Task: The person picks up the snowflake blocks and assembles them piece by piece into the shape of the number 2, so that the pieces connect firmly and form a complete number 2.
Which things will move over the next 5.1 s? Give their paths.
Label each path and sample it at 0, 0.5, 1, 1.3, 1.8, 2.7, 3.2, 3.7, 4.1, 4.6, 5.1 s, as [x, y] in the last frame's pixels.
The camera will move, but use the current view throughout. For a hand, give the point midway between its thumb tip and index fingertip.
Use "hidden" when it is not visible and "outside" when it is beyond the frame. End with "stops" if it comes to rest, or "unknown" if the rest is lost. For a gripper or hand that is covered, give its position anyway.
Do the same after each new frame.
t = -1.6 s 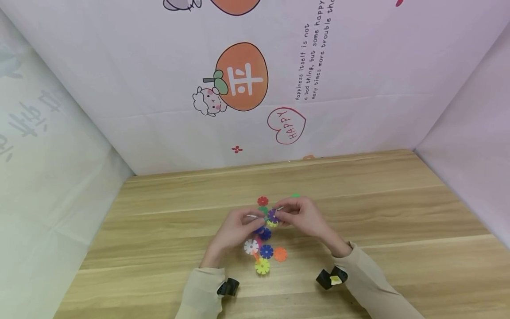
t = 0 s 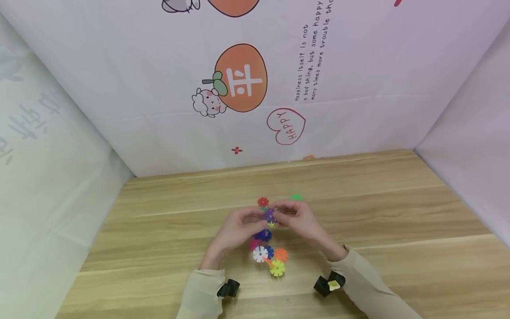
multicolored snowflake block chain: [260, 253] [262, 258] [250, 256] [244, 254] [240, 253] [239, 254] [240, 257] [241, 259] [244, 261] [247, 262] [249, 259]
purple snowflake block: [270, 215] [268, 219] [259, 219] [254, 217] [249, 216] [248, 218] [248, 220] [250, 223] [254, 225] stops
orange snowflake block: [281, 255] [281, 255] [281, 255] [281, 255] [279, 255] [282, 249] [276, 224] [272, 220] [268, 223] stops
left hand: [273, 219] [275, 220] [266, 218] [262, 217] [257, 216] [254, 219] [254, 221] [257, 222] [262, 225] [263, 225] [262, 221]
right hand: [276, 212] [276, 216] [280, 224] [282, 239] [283, 251] [287, 245] [282, 222] [278, 219] [273, 223] stops

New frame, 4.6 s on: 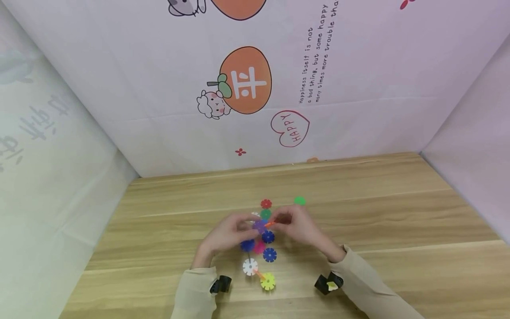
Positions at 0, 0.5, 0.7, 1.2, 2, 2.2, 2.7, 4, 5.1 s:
purple snowflake block: [260, 227] [260, 224] [260, 224] [259, 223] [253, 225] [248, 225] [244, 224] [245, 225] [250, 223]
orange snowflake block: [269, 225] [269, 222] [270, 222] [268, 221] [264, 227] [259, 226] [255, 224] [255, 227] [260, 224]
light green snowflake block: [300, 201] [300, 201] [300, 201] [300, 201] [300, 201] [300, 201] [298, 201] [297, 203] [270, 220]
right hand: [274, 226] [274, 224] [275, 225] [273, 224] [270, 227] [279, 216] [300, 200] [304, 201] [277, 218]

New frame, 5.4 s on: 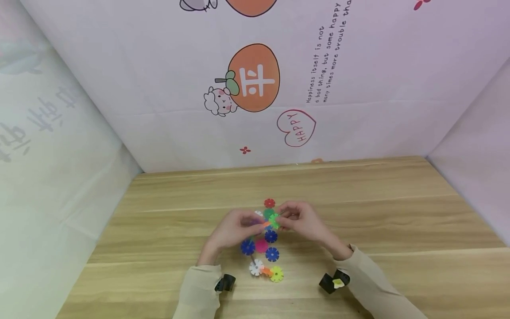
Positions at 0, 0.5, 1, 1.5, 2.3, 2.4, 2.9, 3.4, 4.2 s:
right hand: [280, 219] [280, 221] [280, 221] [279, 222] [291, 204] [292, 203] [298, 203] [299, 210] [295, 210]

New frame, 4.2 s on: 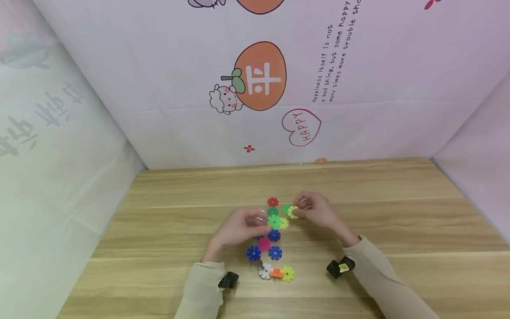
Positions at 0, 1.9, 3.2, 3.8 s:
multicolored snowflake block chain: [265, 269] [261, 273] [253, 269] [253, 271]
yellow snowflake block: [293, 212] hidden [284, 220] [283, 221]

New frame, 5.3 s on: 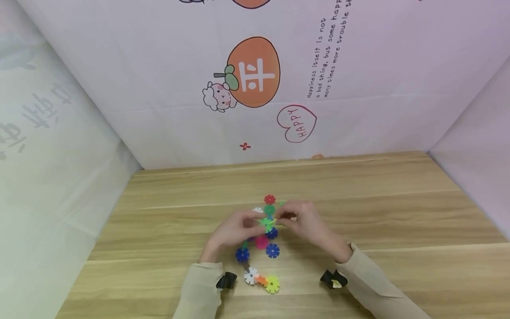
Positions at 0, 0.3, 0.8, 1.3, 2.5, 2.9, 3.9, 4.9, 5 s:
multicolored snowflake block chain: [250, 274] [252, 277] [250, 279] [250, 279] [250, 278] [251, 278] [254, 279] [270, 284] [270, 284]
light green snowflake block: [282, 204] [282, 204] [282, 204] [284, 207] [284, 213] [280, 215] stops
right hand: [281, 221] [281, 221] [285, 212] [288, 207] [290, 210] [287, 213] stops

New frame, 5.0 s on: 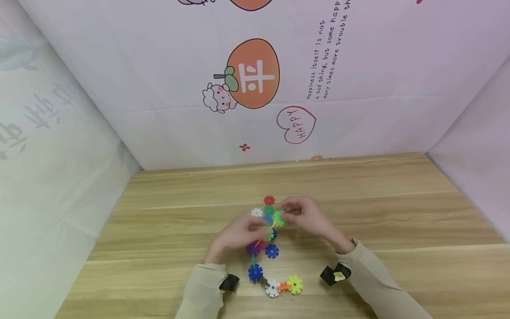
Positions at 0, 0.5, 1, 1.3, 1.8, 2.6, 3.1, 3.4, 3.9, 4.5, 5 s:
purple snowflake block: [253, 249] [254, 252] [255, 255] [254, 255] [254, 255] [251, 257] [249, 258] [249, 258] stops
orange snowflake block: [259, 242] [260, 245] [260, 247] [259, 248] [259, 247] [256, 249] [255, 248] [253, 249] stops
light green snowflake block: [269, 234] [269, 237] [268, 239] [267, 241] [267, 240] [264, 240] [262, 241] [260, 241] stops
light green snowflake block: [279, 217] [278, 218] [277, 221] [276, 223] [276, 222] [272, 222] stops

